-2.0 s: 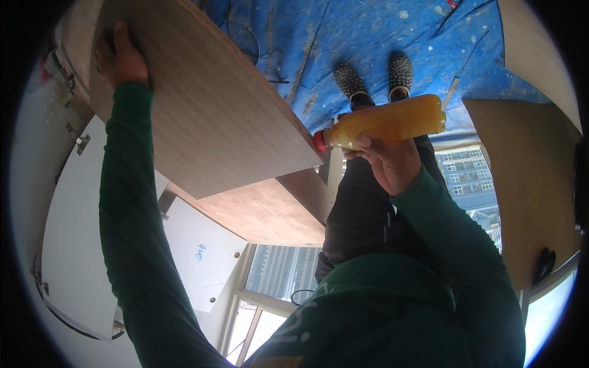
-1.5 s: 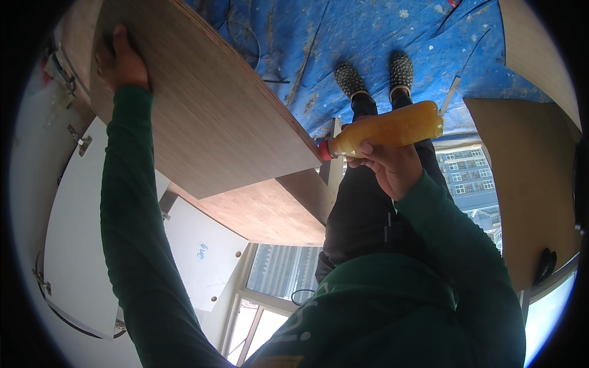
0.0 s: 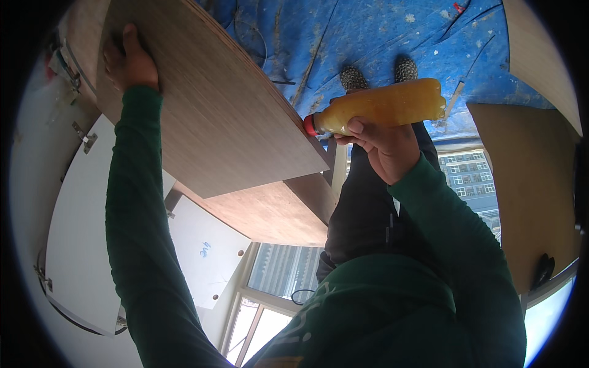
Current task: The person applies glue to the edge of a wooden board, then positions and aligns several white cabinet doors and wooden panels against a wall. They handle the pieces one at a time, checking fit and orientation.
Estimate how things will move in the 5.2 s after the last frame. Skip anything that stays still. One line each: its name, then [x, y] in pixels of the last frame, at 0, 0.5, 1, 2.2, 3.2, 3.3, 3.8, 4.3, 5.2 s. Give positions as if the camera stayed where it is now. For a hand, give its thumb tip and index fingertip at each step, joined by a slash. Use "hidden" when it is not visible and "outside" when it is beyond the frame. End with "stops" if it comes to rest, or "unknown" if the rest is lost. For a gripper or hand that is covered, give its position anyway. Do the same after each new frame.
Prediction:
glue bottle with red cap: [379, 108] [373, 91] [377, 99] [387, 137] [391, 140] [392, 144] [392, 129] [381, 111] [392, 139]
right hand: [350, 125]/[342, 101] [342, 109]/[334, 87] [347, 111]/[340, 96] [384, 137]/[363, 132] [368, 162]/[362, 127] [368, 162]/[361, 128] [380, 137]/[366, 114] [354, 132]/[346, 101] [367, 152]/[359, 122]

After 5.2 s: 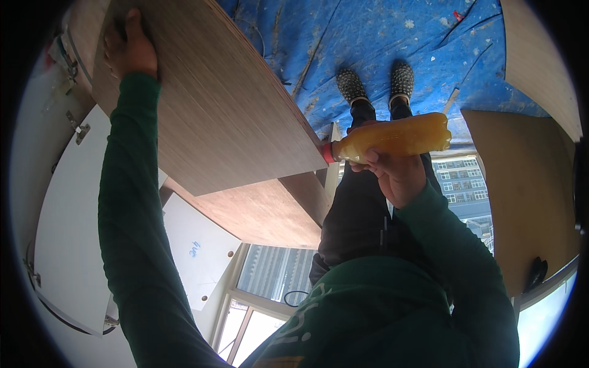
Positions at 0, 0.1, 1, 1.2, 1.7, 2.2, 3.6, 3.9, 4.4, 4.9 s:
glue bottle with red cap: [391, 139] [388, 128] [377, 94] [378, 101] [378, 96] [377, 93] [364, 61] [384, 113] [397, 146] [392, 148]
right hand: [367, 150]/[358, 121] [365, 142]/[356, 115] [347, 106]/[337, 83] [353, 112]/[343, 90] [350, 105]/[342, 86] [346, 103]/[337, 84] [329, 74]/[323, 57] [356, 127]/[349, 106] [377, 157]/[367, 136] [369, 162]/[360, 133]

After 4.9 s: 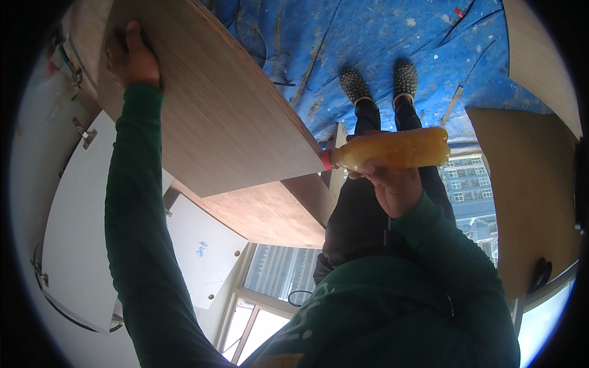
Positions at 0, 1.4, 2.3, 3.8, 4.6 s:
glue bottle with red cap: [390, 150] [335, 27] [367, 83] [411, 144] [504, 182]
wood-grain board with white back: [212, 105] [212, 107] hidden [215, 99] [178, 98]
right hand: [367, 165]/[360, 135] [298, 42]/[295, 30] [336, 93]/[332, 78] [408, 145]/[397, 143] [497, 180]/[495, 188]

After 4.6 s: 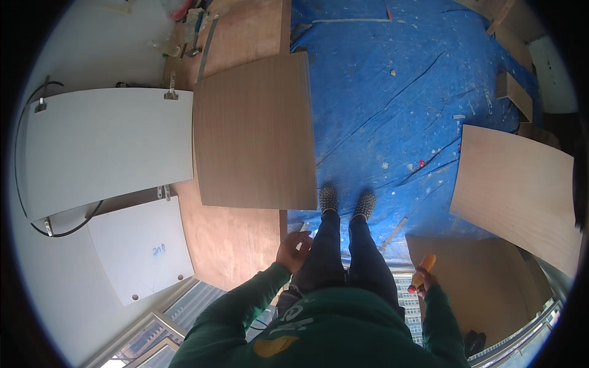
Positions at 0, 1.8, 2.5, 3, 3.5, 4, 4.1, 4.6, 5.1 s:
glue bottle with red cap: [424, 270] [464, 114] [462, 108] [458, 117] [394, 51] [271, 13] [269, 14] [273, 14] [276, 13]
wood-grain board with white back: [255, 133] [242, 133] [196, 56] [197, 46] [192, 51] [183, 62] [180, 63] [187, 48] [184, 50]
left hand: [308, 238]/[307, 232] [244, 195]/[263, 200] [147, 20]/[166, 49] [151, 8]/[171, 38] [165, 11]/[189, 40] [160, 17]/[180, 44] [158, 16]/[178, 42] outside/[183, 17] outside/[181, 16]
right hand: [418, 267]/[417, 276] [456, 110]/[459, 118] [455, 106]/[459, 115] [448, 111]/[455, 124] [383, 37]/[391, 53] [260, 5]/[266, 14] [257, 9]/[261, 17] [258, 9]/[262, 15] [271, 8]/[273, 16]

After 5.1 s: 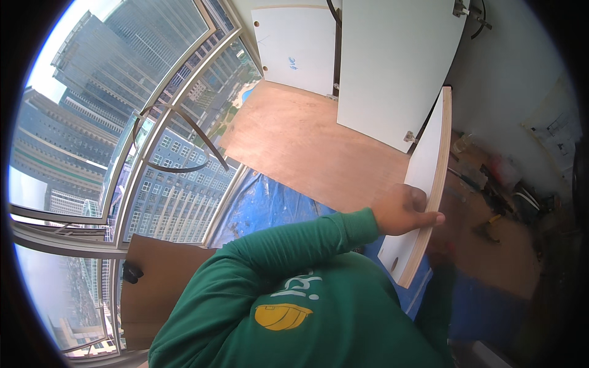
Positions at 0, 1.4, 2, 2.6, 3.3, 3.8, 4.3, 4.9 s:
wood-grain board with white back: [421, 184] [429, 200] [430, 201] [425, 192] [424, 182] stops
small white cabinet door with blue writing: [296, 49] [296, 49] [296, 49] [293, 41] stops
curved edge banding strip: [333, 11] [333, 11] [333, 11] [333, 11] [333, 11] [333, 11] outside outside
left hand: [441, 220]/[412, 221] [277, 172]/[271, 180] [299, 74]/[300, 70] [337, 24]/[339, 13] [343, 26]/[342, 18] [336, 28]/[339, 16] [344, 13]/[341, 8] outside
right hand: [446, 245]/[440, 242] [462, 201]/[464, 193] [462, 202]/[476, 207] [457, 200]/[469, 204] [448, 194]/[463, 199] [447, 190]/[463, 198] [451, 191]/[467, 198] [453, 189]/[469, 194]

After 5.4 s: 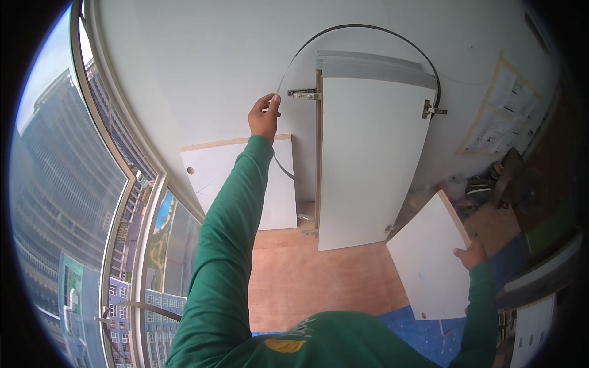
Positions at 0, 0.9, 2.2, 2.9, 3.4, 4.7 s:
small white cabinet door with blue writing: [241, 182] [241, 182] [244, 185] [243, 200] [244, 217] [304, 240]
curved edge banding strip: [331, 29] [345, 43] [281, 106] stops
left hand: [280, 95]/[276, 96] [309, 56]/[300, 60] [292, 152]/[290, 144] [258, 184]/[240, 170] [249, 216]/[228, 207] [328, 244]/[302, 224]

